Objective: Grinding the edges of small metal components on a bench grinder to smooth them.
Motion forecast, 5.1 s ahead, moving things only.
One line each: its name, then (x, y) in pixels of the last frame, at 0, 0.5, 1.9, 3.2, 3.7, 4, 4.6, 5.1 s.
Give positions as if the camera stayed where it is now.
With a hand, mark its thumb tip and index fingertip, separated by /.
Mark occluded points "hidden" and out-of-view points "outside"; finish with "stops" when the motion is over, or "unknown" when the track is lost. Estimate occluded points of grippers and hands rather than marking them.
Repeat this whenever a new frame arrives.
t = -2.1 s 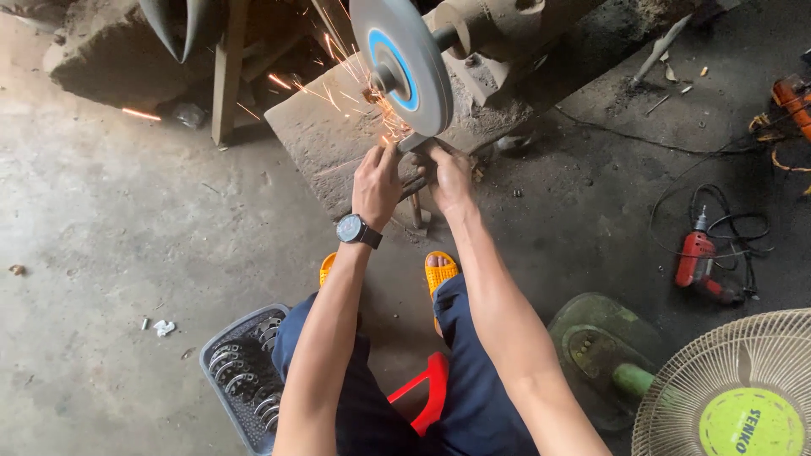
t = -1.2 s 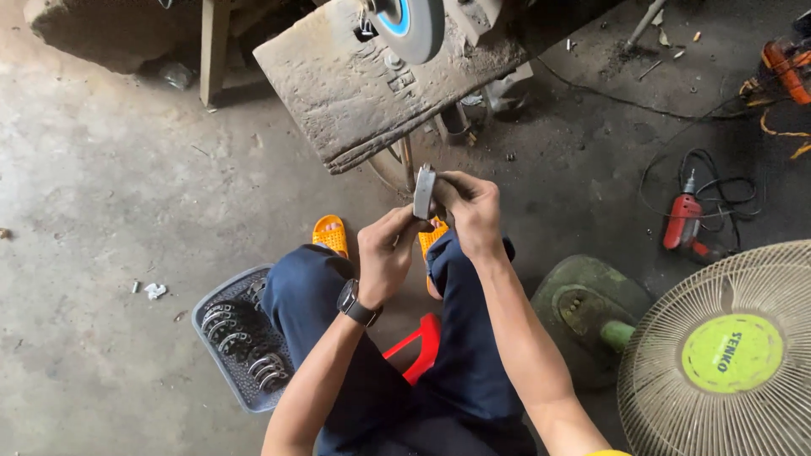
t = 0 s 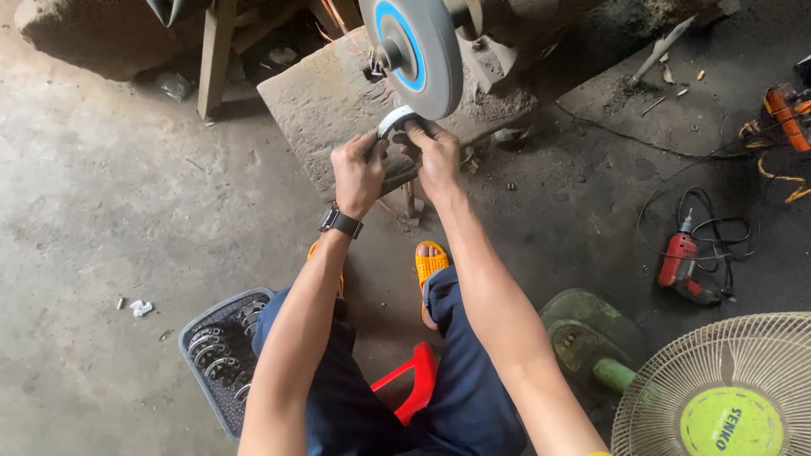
curved metal brake shoe: (395, 118) (396, 116) (410, 119) (401, 128) (422, 122) (416, 117) (404, 123) (418, 126)
left hand: (382, 141)/(385, 150) (384, 133)/(386, 143) (403, 132)/(406, 139) (384, 147)/(384, 145) (418, 123)/(419, 125) (411, 124)/(412, 124) (399, 145)/(401, 141) (414, 142)/(416, 142)
right hand: (407, 119)/(406, 118) (409, 116)/(409, 116) (429, 115)/(429, 117) (410, 128)/(409, 123) (443, 112)/(444, 113) (437, 114)/(436, 116) (419, 118)/(418, 119) (434, 113)/(432, 116)

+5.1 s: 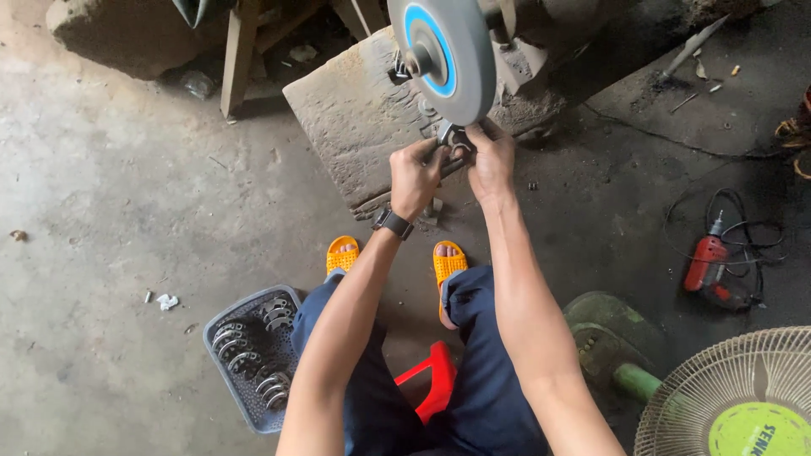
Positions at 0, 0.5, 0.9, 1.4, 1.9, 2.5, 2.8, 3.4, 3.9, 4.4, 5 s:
curved metal brake shoe: (446, 130) (445, 132) (418, 133) (424, 122) (421, 120) (407, 129) (418, 170) (383, 374) (220, 440) (232, 412) (221, 380)
left hand: (441, 147)/(443, 146) (441, 149)/(447, 152) (404, 158)/(406, 156) (411, 145)/(413, 148) (405, 141)/(408, 145) (392, 153)/(393, 156) (405, 199)/(404, 194) (394, 409)/(386, 391) outside (250, 409)/(249, 411) (231, 371)/(232, 374)
right hand: (463, 118)/(460, 121) (460, 118)/(457, 124) (428, 133)/(423, 132) (437, 122)/(433, 126) (433, 123)/(428, 127) (417, 129)/(413, 129) (428, 168)/(425, 165) (373, 365)/(364, 355) (385, 327)/(377, 313) (443, 251)/(441, 249) (435, 254)/(433, 250)

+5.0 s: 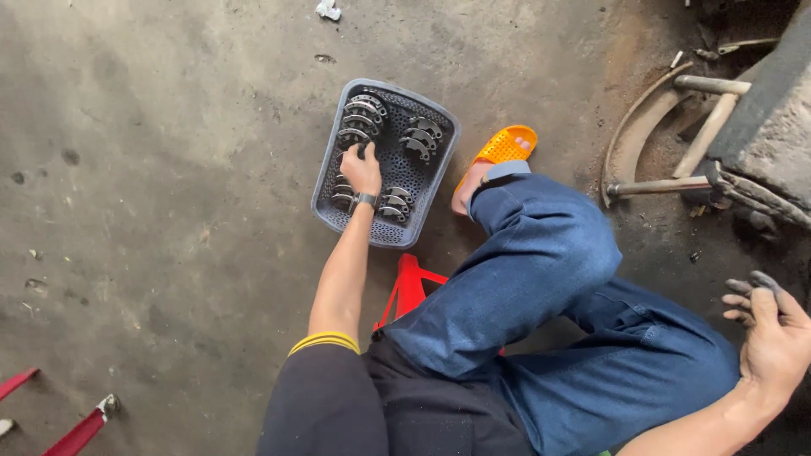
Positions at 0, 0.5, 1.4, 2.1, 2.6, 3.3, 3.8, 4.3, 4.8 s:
curved metal brake shoe: hidden hidden (654, 294) outside outside outside outside outside outside
left hand: (371, 145)/(364, 147) (413, 241)/(414, 232) unknown
right hand: (761, 287)/(752, 277) (701, 314)/(702, 334) (651, 297)/(650, 303) outside outside outside outside outside outside

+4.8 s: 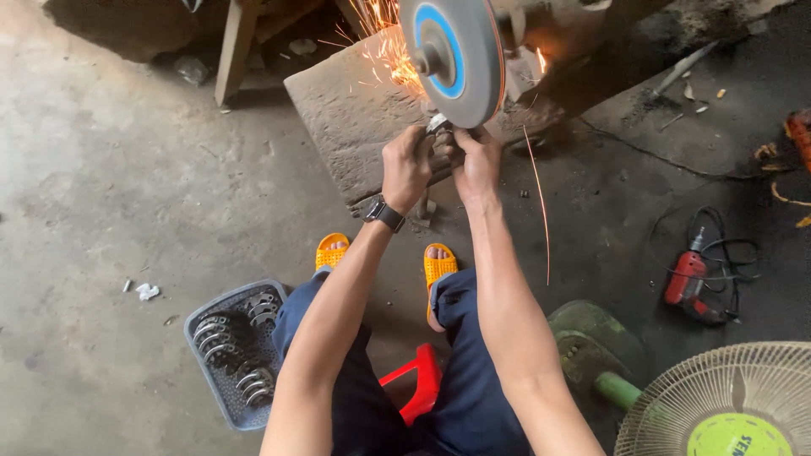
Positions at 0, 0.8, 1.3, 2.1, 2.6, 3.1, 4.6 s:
left hand: (428, 135)/(428, 140) (429, 133)/(432, 134) (434, 137)/(436, 141) (412, 145)/(415, 150) (427, 149)/(429, 153) (423, 144)/(427, 145) (418, 145)/(418, 152)
right hand: (453, 122)/(454, 119) (455, 125)/(457, 122) (461, 126)/(460, 124) (434, 126)/(432, 127) (447, 123)/(447, 125) (446, 122)/(444, 126) (442, 126)/(437, 129)

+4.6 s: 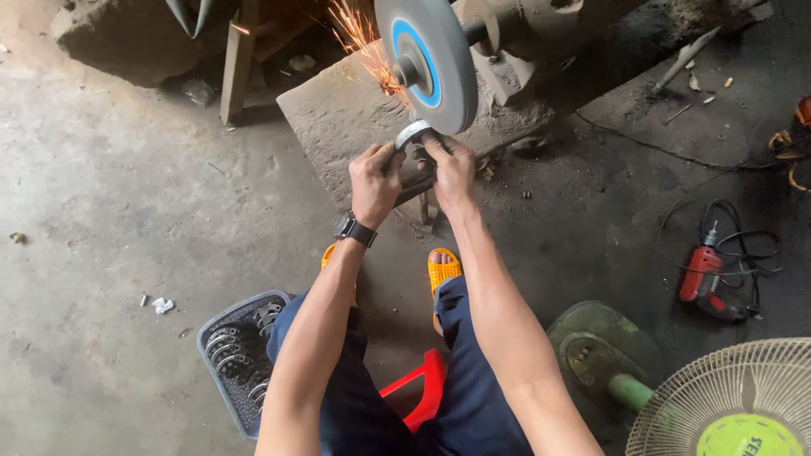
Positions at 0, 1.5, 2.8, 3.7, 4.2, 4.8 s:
curved metal brake shoe: (412, 132) (408, 128) (425, 136) (417, 142) (438, 138) (443, 138)
left hand: (402, 153)/(402, 159) (399, 151)/(399, 158) (420, 155)/(421, 163) (399, 162)/(401, 161) (432, 144)/(434, 146) (435, 137)/(438, 143)
right hand: (424, 133)/(421, 136) (420, 129)/(416, 133) (445, 131)/(442, 135) (425, 143)/(422, 138) (459, 131)/(459, 131) (463, 129)/(462, 128)

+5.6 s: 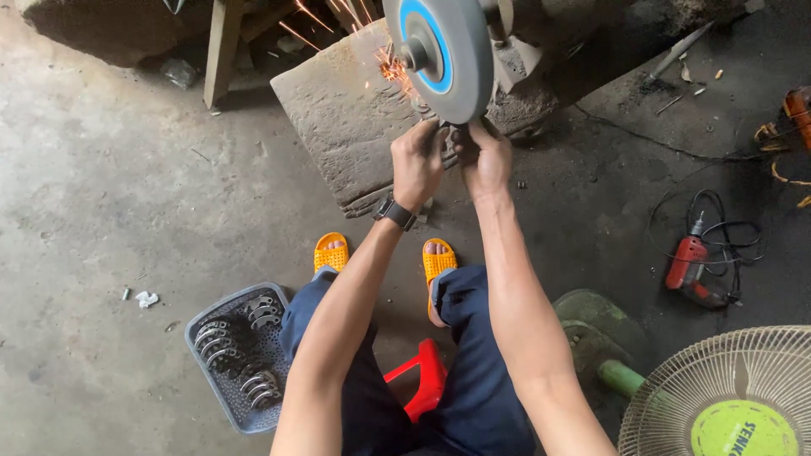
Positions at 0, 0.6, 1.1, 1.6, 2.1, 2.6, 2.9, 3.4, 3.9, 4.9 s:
curved metal brake shoe: (446, 127) (442, 123) (421, 122) (425, 122) (423, 114) (419, 117) (398, 120) (418, 116) stops
left hand: (439, 128)/(442, 129) (435, 128)/(439, 131) (413, 142)/(414, 151) (410, 137)/(412, 135) (413, 129)/(413, 129) (409, 132)/(410, 136) (382, 142)/(382, 141) (407, 138)/(408, 140) (401, 130)/(402, 132) (407, 136)/(409, 138)
right hand: (467, 116)/(465, 118) (462, 113)/(460, 116) (436, 120)/(435, 121) (437, 127)/(437, 125) (440, 117)/(440, 118) (435, 116)/(432, 118) (405, 123)/(405, 121) (432, 116)/(430, 118) stops

